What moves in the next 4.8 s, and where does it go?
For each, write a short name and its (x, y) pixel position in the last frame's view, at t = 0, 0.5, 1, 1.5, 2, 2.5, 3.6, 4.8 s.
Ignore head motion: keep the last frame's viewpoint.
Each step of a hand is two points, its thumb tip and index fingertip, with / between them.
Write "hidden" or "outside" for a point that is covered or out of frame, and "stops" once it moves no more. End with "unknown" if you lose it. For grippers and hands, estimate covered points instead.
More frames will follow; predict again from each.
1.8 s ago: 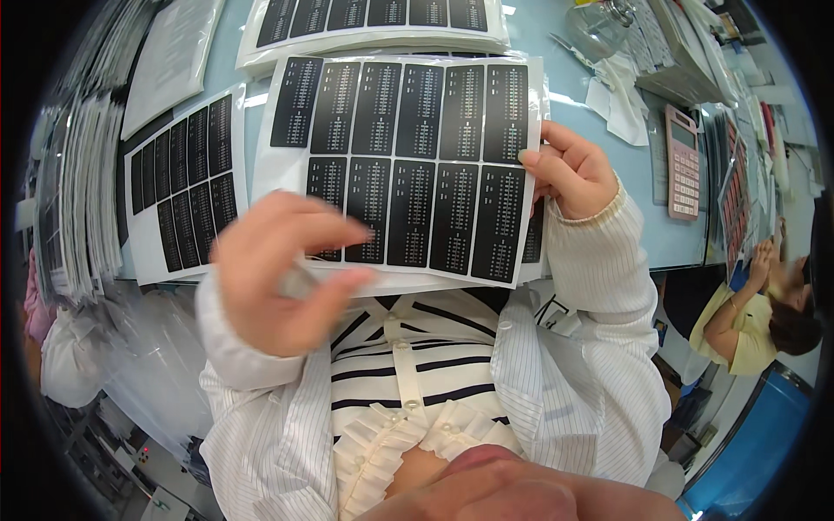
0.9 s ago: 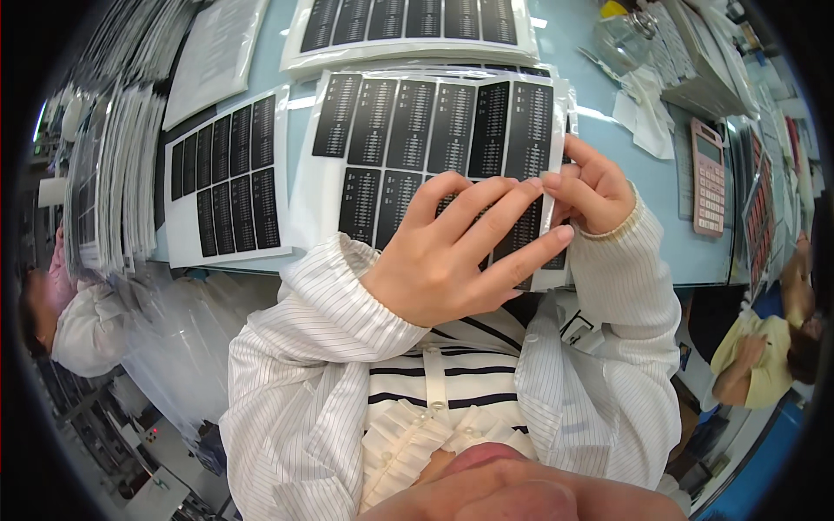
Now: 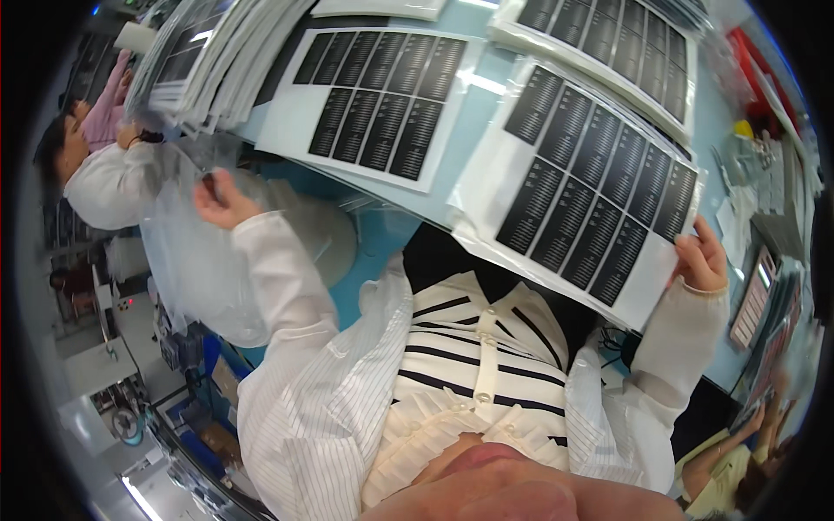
glossy sheet of black labels with a torn corner: (584, 190) (595, 187) (584, 192) (579, 183) (589, 191) (599, 196) stops
black printed label: (618, 260) (633, 257) (624, 261) (623, 252) (624, 260) (639, 272) (651, 277) (649, 278)
left hand: (223, 165)/(196, 183) (279, 124)/(281, 115) (228, 165)/(227, 164) (477, 146)/(454, 156) (470, 148)/(446, 161) (468, 143)/(453, 160) (477, 154)/(459, 168) (471, 156)/(453, 169)
right hand: (682, 242)/(678, 207) (688, 233)/(680, 203) (683, 232)/(676, 203) (678, 228)/(671, 219) (682, 226)/(677, 239) (696, 234)/(692, 241) (713, 235)/(706, 242) (713, 239)/(709, 252)

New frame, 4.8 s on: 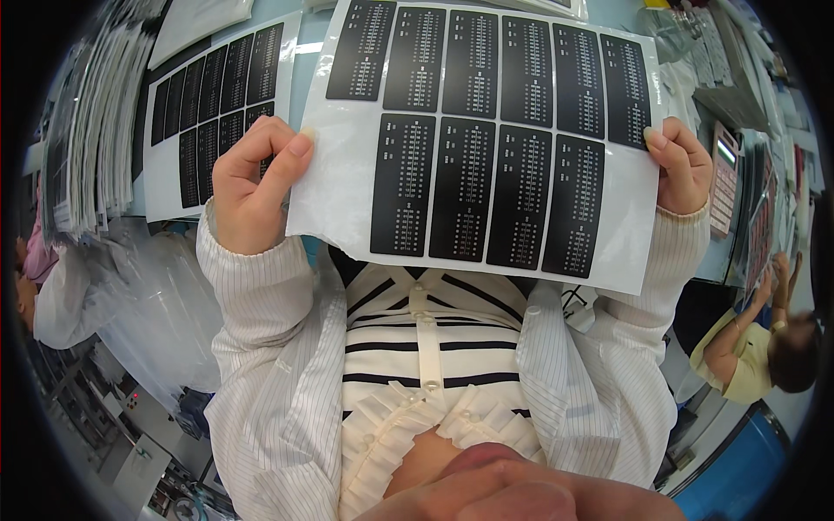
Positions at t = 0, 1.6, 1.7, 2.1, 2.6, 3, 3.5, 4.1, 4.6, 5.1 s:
black printed label: (573, 206) (570, 207) (568, 208) (567, 208) (570, 208) (568, 206) (565, 207) (545, 208) stops
left hand: (307, 147)/(298, 169) (301, 147)/(296, 169) (300, 147)/(296, 168) (297, 146)/(290, 167) (298, 146)/(291, 167) (303, 147)/(299, 163) (317, 149)/(301, 174) (335, 151)/(311, 174) stops
right hand: (651, 131)/(651, 147) (643, 131)/(642, 145) (644, 131)/(642, 145) (651, 140)/(649, 148) (653, 139)/(652, 148) (655, 144)/(652, 153) (646, 140)/(644, 148) (645, 152)/(648, 162) (533, 279)/(563, 230) (526, 286)/(552, 234)

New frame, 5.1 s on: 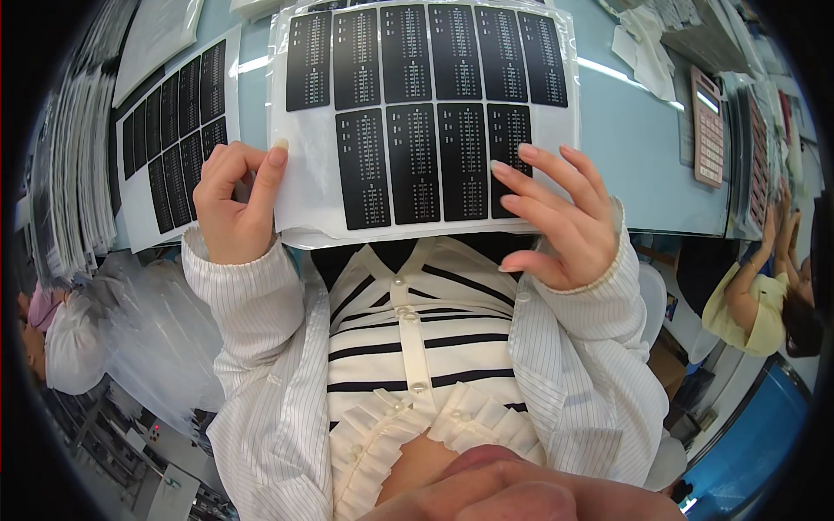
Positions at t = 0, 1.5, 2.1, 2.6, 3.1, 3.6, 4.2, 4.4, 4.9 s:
glossy sheet of black labels with a torn corner: (425, 108) (428, 117) (427, 118) (428, 120) (430, 120) (431, 120) (443, 110) stops
left hand: (287, 151)/(268, 175) (281, 150)/(265, 179) (281, 153)/(264, 183) (281, 153)/(264, 182) (283, 153)/(266, 182) (289, 155)/(272, 181) (191, 198)/(187, 208) (166, 216)/(169, 227) (169, 228)/(196, 243)
right hand: (502, 262)/(522, 203) (517, 279)/(535, 231) (505, 268)/(534, 233) (523, 299)/(553, 246) (535, 296)/(564, 247) (490, 274)/(521, 252) (619, 143)/(634, 122) (447, 126)/(424, 93) (221, 157)/(210, 143)

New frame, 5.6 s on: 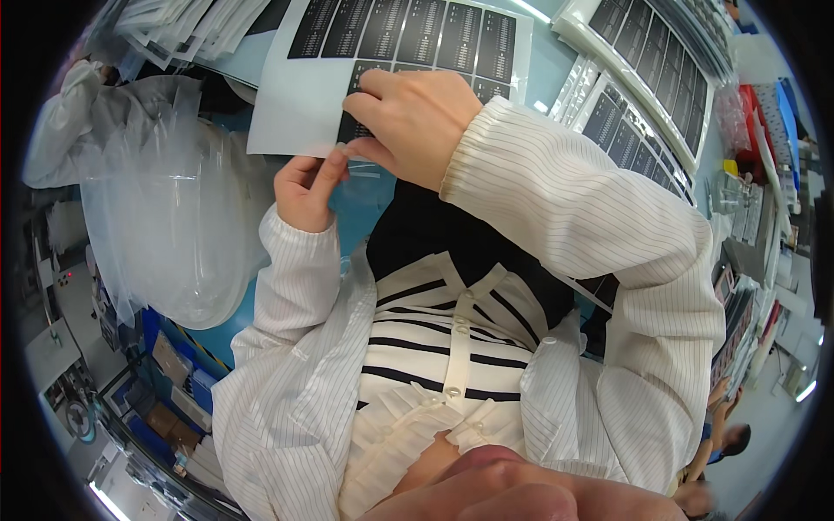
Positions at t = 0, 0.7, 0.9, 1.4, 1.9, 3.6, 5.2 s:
glossy sheet of black labels with a torn corner: (623, 163) (623, 163) (623, 163) (623, 163) (635, 223) (729, 182) (400, 76)
white sheet of black labels: (391, 63) (395, 75) (391, 78) (375, 83) (376, 103) (636, 208) (636, 208)
black printed label: (633, 287) (633, 287) (633, 287) (633, 287) (636, 281) (784, 348) (478, 89)
left hand: (339, 154)/(344, 151) (364, 154)/(375, 165) (374, 160)/(382, 161) (346, 147)/(353, 131) (323, 172)/(350, 137) (637, 343)/(640, 315) (408, 158)/(417, 167)
right hand: (362, 143)/(364, 110) (620, 167)/(634, 136) (652, 234)/(666, 212) (681, 252)/(681, 238) (674, 234)/(670, 239) unknown

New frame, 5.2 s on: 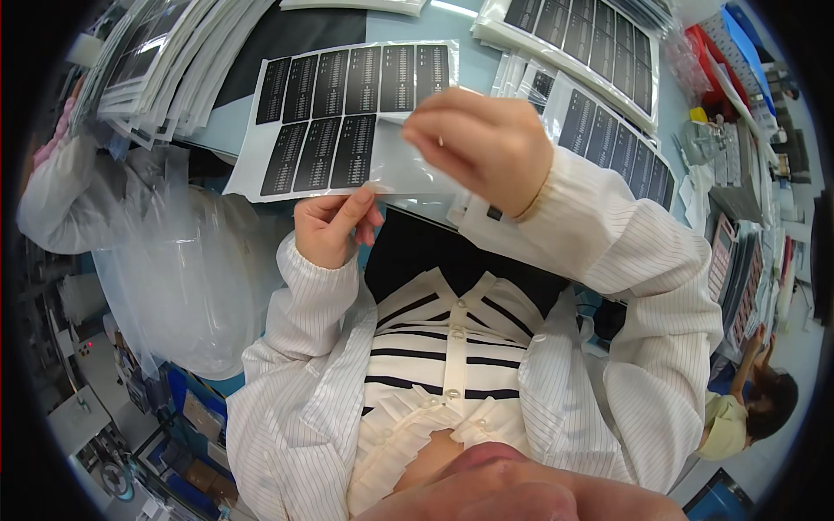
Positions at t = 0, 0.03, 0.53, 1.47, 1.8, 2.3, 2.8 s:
glossy sheet of black labels with a torn corner: (349, 119) (350, 117) (340, 118) (329, 117) (329, 117) (330, 117) hidden
black printed label: (394, 119) (398, 114) (593, 199) (576, 218) (572, 217) stops
left hand: (364, 191)/(376, 197) (364, 191)/(376, 196) (349, 191)/(362, 201) (328, 192)/(342, 206) stops
right hand: (420, 143)/(421, 132) (432, 131)/(433, 118) (608, 242)/(619, 230) (587, 261)/(598, 250) (584, 261)/(595, 250) (581, 262)/(590, 251) (578, 265)/(586, 254)

